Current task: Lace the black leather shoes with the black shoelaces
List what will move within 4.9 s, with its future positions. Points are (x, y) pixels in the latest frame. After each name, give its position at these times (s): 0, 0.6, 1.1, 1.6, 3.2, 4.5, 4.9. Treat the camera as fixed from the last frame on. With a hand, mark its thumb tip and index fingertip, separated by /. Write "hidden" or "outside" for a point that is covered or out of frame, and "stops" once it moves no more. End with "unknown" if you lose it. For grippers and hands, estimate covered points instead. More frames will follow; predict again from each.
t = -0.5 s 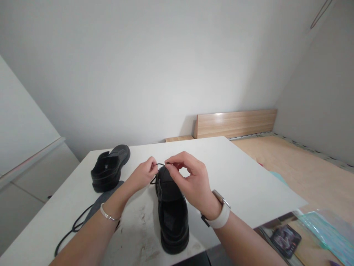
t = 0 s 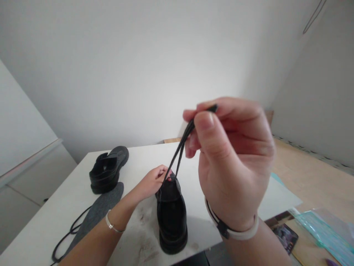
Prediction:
black shoelace: (180, 148) (151, 132) (172, 121) (167, 160) (168, 178) stops
left hand: (172, 171)/(175, 177) (181, 188)/(182, 185) (180, 186)/(174, 169) (170, 145)/(171, 132) (98, 170)/(97, 167) (157, 184)/(159, 186) (158, 185)/(158, 185)
right hand: (189, 115)/(203, 118) (147, 39)/(141, 53) (183, 71)/(183, 66) (168, 95)/(154, 96) (230, 161)/(229, 160) (181, 182)/(178, 184) (182, 183)/(175, 184)

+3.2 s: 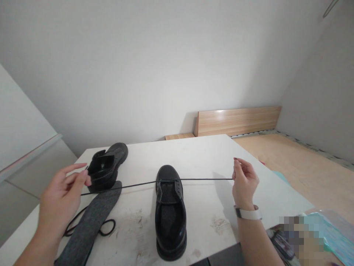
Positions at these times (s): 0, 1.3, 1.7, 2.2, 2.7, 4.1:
left hand: (91, 170)/(90, 167) (155, 185)/(158, 187) (157, 186)/(157, 186) (156, 187)/(157, 186) (157, 188)/(158, 189) (155, 190)/(164, 186)
right hand: (236, 161)/(235, 160) (182, 183)/(179, 186) (183, 185)/(176, 186) (174, 191)/(175, 189) (178, 195)/(161, 185) (181, 191)/(175, 189)

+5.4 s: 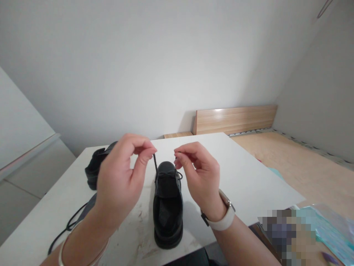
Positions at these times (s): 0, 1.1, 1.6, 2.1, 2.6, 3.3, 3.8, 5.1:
left hand: (150, 147)/(152, 151) (164, 154)/(162, 149) (125, 142)/(130, 147) (123, 169)/(125, 166) (153, 186)/(156, 188) (153, 189)/(156, 191) (151, 189)/(154, 191) (156, 190)/(162, 184)
right hand: (179, 153)/(176, 156) (153, 148)/(155, 152) (209, 148)/(208, 147) (211, 165)/(212, 160) (183, 188)/(178, 190) (181, 187)/(176, 189) (182, 185)/(178, 188) (176, 185)/(169, 184)

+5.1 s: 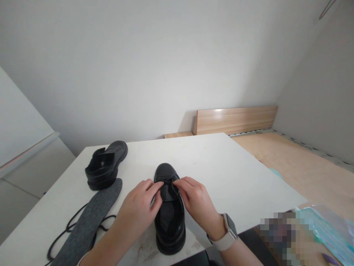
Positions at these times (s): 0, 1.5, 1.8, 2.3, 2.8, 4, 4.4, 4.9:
left hand: (158, 191)/(163, 185) (160, 163)/(161, 163) (160, 166)/(160, 164) (158, 167)/(161, 163) (126, 168)/(126, 173) (153, 201)/(158, 201) (152, 200)/(158, 201) (154, 195)/(159, 194)
right hand: (178, 186)/(171, 185) (161, 163)/(155, 168) (154, 170)/(152, 172) (162, 174)/(162, 166) (196, 164)/(195, 167) (182, 194)/(178, 196) (183, 192)/(179, 194) (182, 190)/(176, 194)

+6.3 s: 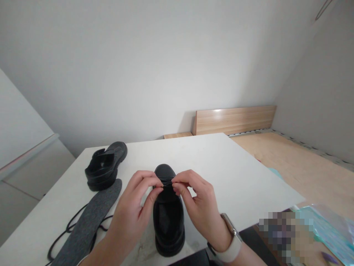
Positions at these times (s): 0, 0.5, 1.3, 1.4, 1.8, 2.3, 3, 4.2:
left hand: (158, 188)/(163, 190) (161, 189)/(165, 184) (169, 194)/(173, 195) (168, 196)/(174, 195) (164, 194)/(170, 191) (159, 195)/(159, 197) (169, 189)/(174, 191) (171, 191)/(174, 194)
right hand: (174, 184)/(170, 188) (164, 192)/(164, 191) (167, 187)/(158, 181) (172, 185)/(163, 181) (170, 186)/(167, 186) (183, 186)/(183, 187) (173, 189)/(169, 186) (174, 187)/(167, 188)

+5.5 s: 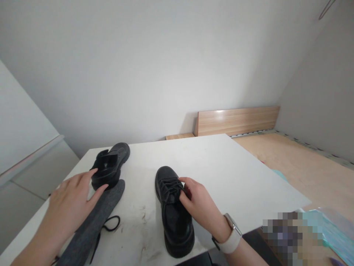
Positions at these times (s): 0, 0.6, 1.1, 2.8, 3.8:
black leather shoe: (174, 211) (206, 168) (208, 165) stops
black leather shoe: (110, 166) (109, 166) (107, 164) (172, 204) (170, 214)
black shoelace: (171, 188) (205, 157) stops
gray felt insole: (93, 223) (93, 223) (93, 223) hidden (181, 187)
left hand: (104, 181)/(96, 171) (106, 176)/(104, 171) (103, 172)/(102, 171) unknown
right hand: (182, 191)/(176, 181) (216, 160)/(212, 155) (216, 155)/(214, 151) (181, 188)/(177, 171) (192, 207)/(185, 199)

